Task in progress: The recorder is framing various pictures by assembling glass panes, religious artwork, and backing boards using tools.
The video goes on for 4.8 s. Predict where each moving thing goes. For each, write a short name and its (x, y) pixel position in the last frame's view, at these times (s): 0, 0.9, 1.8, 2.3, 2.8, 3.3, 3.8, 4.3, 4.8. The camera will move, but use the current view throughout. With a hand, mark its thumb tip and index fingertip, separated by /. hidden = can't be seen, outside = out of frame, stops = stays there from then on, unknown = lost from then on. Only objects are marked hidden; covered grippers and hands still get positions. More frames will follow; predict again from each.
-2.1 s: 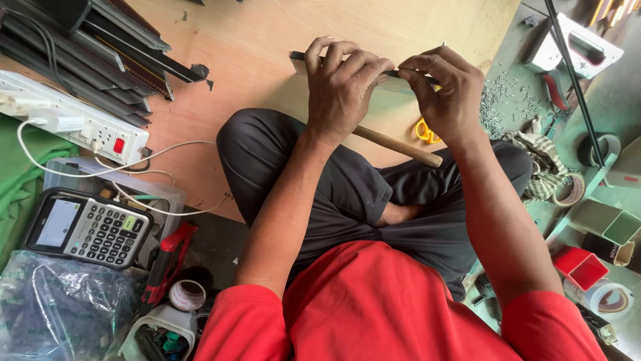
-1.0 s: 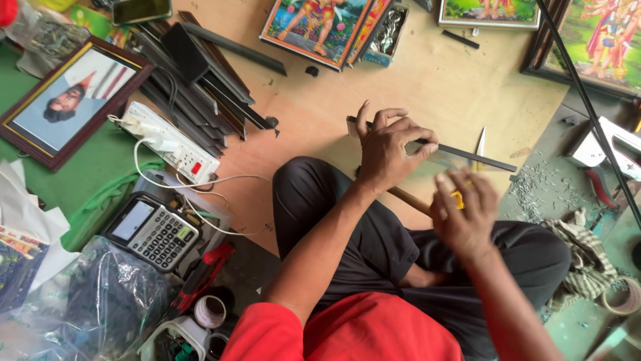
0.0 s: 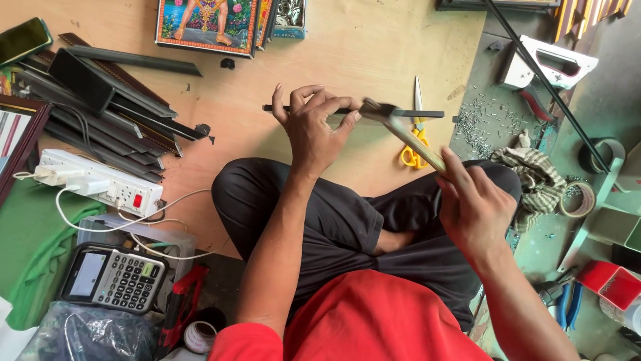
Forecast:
blue Hanuman picture panel with glass and backing: (356, 118) (356, 117) (327, 97) (332, 94) (350, 102) (357, 108) (353, 105) (317, 108) (348, 106)
wooden-handled hammer: (409, 137) (401, 129) (381, 145) stops
long black edging strip: (546, 82) (546, 82) (512, 62) (532, 70) (563, 82) (623, 105) (600, 95) (479, 95) (525, 95)
left hand: (360, 114)/(355, 111) (347, 109)/(354, 104) (266, 98)/(260, 78) (255, 73)/(265, 86) (277, 66)/(286, 77) (286, 77)/(296, 83) (285, 74)/(294, 80) (297, 75)/(291, 64) (296, 73)/(290, 60)
right hand: (440, 174)/(443, 145) (440, 164)/(438, 138) (566, 152)/(578, 147) unknown

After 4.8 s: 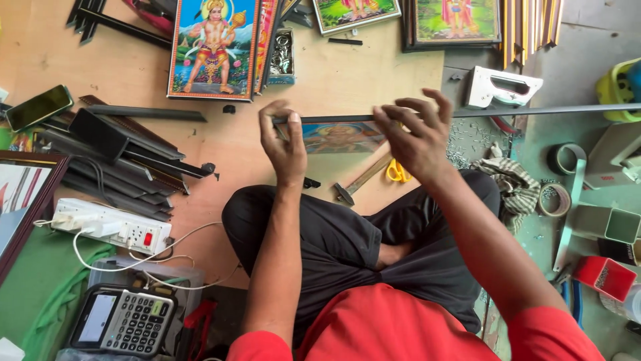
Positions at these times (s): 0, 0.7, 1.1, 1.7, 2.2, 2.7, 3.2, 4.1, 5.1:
blue Hanuman picture panel with glass and backing: (339, 135) (332, 130) (327, 132) (321, 133) (319, 134) (322, 134) (334, 129) (346, 133) (347, 132)
wooden-handled hammer: (369, 174) (382, 170) (376, 199) (370, 197) stops
yellow-handled scissors: (398, 166) (398, 166) (398, 166) (394, 154) (420, 191) (414, 157) (405, 156) stops
long black edging strip: (481, 112) (497, 108) (484, 107) (440, 107) (476, 100) (574, 99) (459, 79) stops
left hand: (294, 115)/(288, 105) (405, 111)/(417, 103) (412, 118)/(414, 107) (405, 121)/(400, 112) (406, 113)/(404, 107) (403, 108)/(402, 110) (390, 95)/(412, 75) (344, 118)/(343, 111) (350, 119)/(346, 113)
right hand: (375, 117)/(369, 108) (385, 183)/(369, 166) (370, 202)/(370, 194) (392, 171)/(404, 162) (414, 207)/(410, 201) (413, 193)/(406, 172) (432, 139)/(433, 131) (435, 142)/(449, 129) (470, 121)/(468, 121)

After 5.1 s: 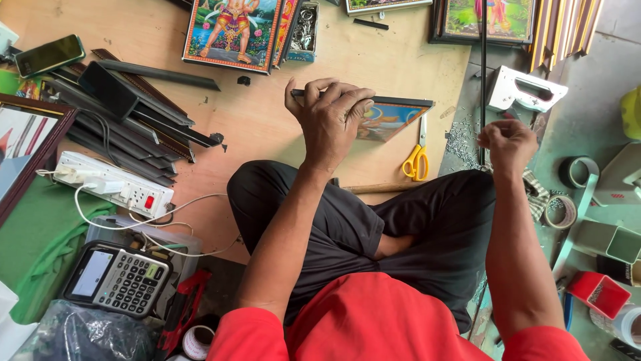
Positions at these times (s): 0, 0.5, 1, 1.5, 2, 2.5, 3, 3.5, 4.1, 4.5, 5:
wooden-handled hammer: (379, 188) (379, 188) (379, 188) (379, 188) (378, 186) (386, 176) (479, 164) (427, 140) (439, 120) (435, 118) (433, 146)
left hand: (373, 103)/(371, 97) (360, 99)/(360, 90) (363, 101)/(363, 90) (369, 101)/(364, 97) (371, 103)/(366, 99) (369, 103)/(364, 100) (369, 105)/(365, 100) (371, 105)/(366, 100) (370, 105)/(367, 99) (360, 103)/(367, 93) (366, 98)/(367, 90)
right hand: (492, 123)/(490, 123) (377, 91)/(378, 85) (371, 97)/(373, 90) (380, 116)/(372, 103) (374, 184)/(371, 177) (384, 180)/(377, 166) (450, 171)/(456, 175) (452, 150)/(440, 152) (454, 137)/(457, 103) (461, 137)/(457, 103) (448, 162)/(444, 134)

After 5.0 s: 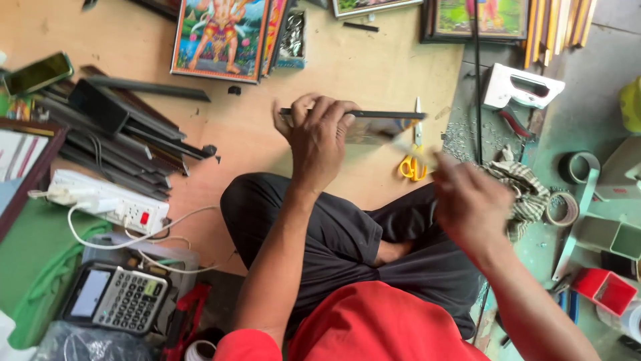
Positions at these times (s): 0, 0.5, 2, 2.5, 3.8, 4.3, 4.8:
blue Hanuman picture panel with glass and backing: (361, 126) (357, 131) (352, 141) (346, 141) (360, 133) (322, 135) (327, 132)
wooden-handled hammer: (423, 158) (378, 193) stops
long black edging strip: (478, 75) (478, 75) (549, 143) (535, 131) (401, 128) (387, 126) (404, 117)
left hand: (352, 117)/(353, 108) (380, 110)/(369, 105) (276, 116)/(285, 125) (274, 117)/(284, 125) (275, 105)/(285, 91) (364, 110)/(372, 84) (408, 117)/(409, 110)
right hand: (438, 177)/(432, 150) (475, 156)/(491, 152) (444, 126)/(437, 116) (423, 135)/(417, 121) (435, 131)/(418, 118) (404, 127)/(393, 121) (412, 169)/(422, 166)

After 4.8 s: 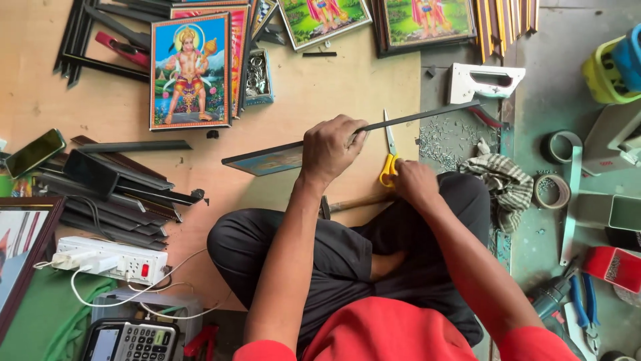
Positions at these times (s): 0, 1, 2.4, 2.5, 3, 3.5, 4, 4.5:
blue Hanuman picture panel with glass and backing: (290, 158) (284, 160) (313, 149) (312, 150) (306, 150) (298, 153) (302, 153) (296, 153)
yellow-handled scissors: (391, 158) (378, 182) (382, 162) stops
long black edging strip: (373, 126) (389, 113) (439, 62) stops
left hand: (364, 130)/(364, 124) (356, 123)/(355, 122) (308, 145)/(304, 138) (303, 148)/(298, 139) (293, 147)/(284, 139) (291, 146)/(284, 138) stops
right hand: (391, 174)/(401, 169) (379, 213)/(374, 199) (368, 130)/(367, 123) (373, 129)/(370, 122) (425, 159)/(437, 142) (434, 135)/(437, 134) (445, 125)/(446, 118) (308, 129)/(310, 125)

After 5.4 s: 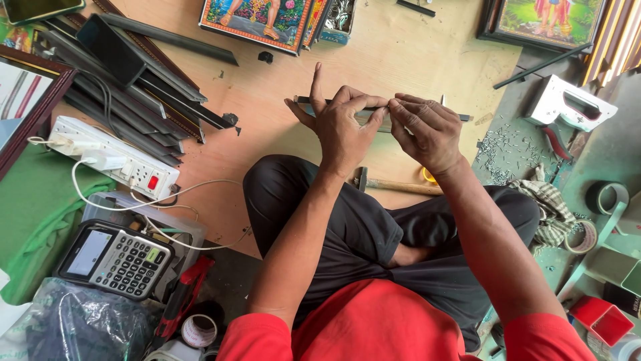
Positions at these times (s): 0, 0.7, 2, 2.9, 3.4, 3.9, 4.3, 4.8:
blue Hanuman picture panel with glass and backing: (375, 117) (393, 121) (386, 121) (397, 115) (382, 115) (383, 119) (414, 114) (402, 122)
wooden-handled hammer: (401, 187) (396, 186) (453, 145) (437, 182) (432, 196) stops
long black edging strip: (541, 65) (541, 65) (541, 65) (541, 65) (552, 57) (549, 99) (564, 122) (550, 130)
left hand: (384, 109)/(386, 104) (392, 113)/(389, 111) (388, 114)/(386, 105) (393, 109)/(389, 96) (414, 121)/(406, 107) (470, 126)/(464, 121) (369, 68)/(359, 79) (344, 82)/(353, 87)
right hand: (393, 111)/(391, 101) (401, 187)/(394, 166) (464, 161)/(468, 133) (434, 188)/(432, 170) (533, 76)/(533, 61) (542, 98)/(542, 72) (557, 122)/(567, 89) (493, 126)/(484, 107)

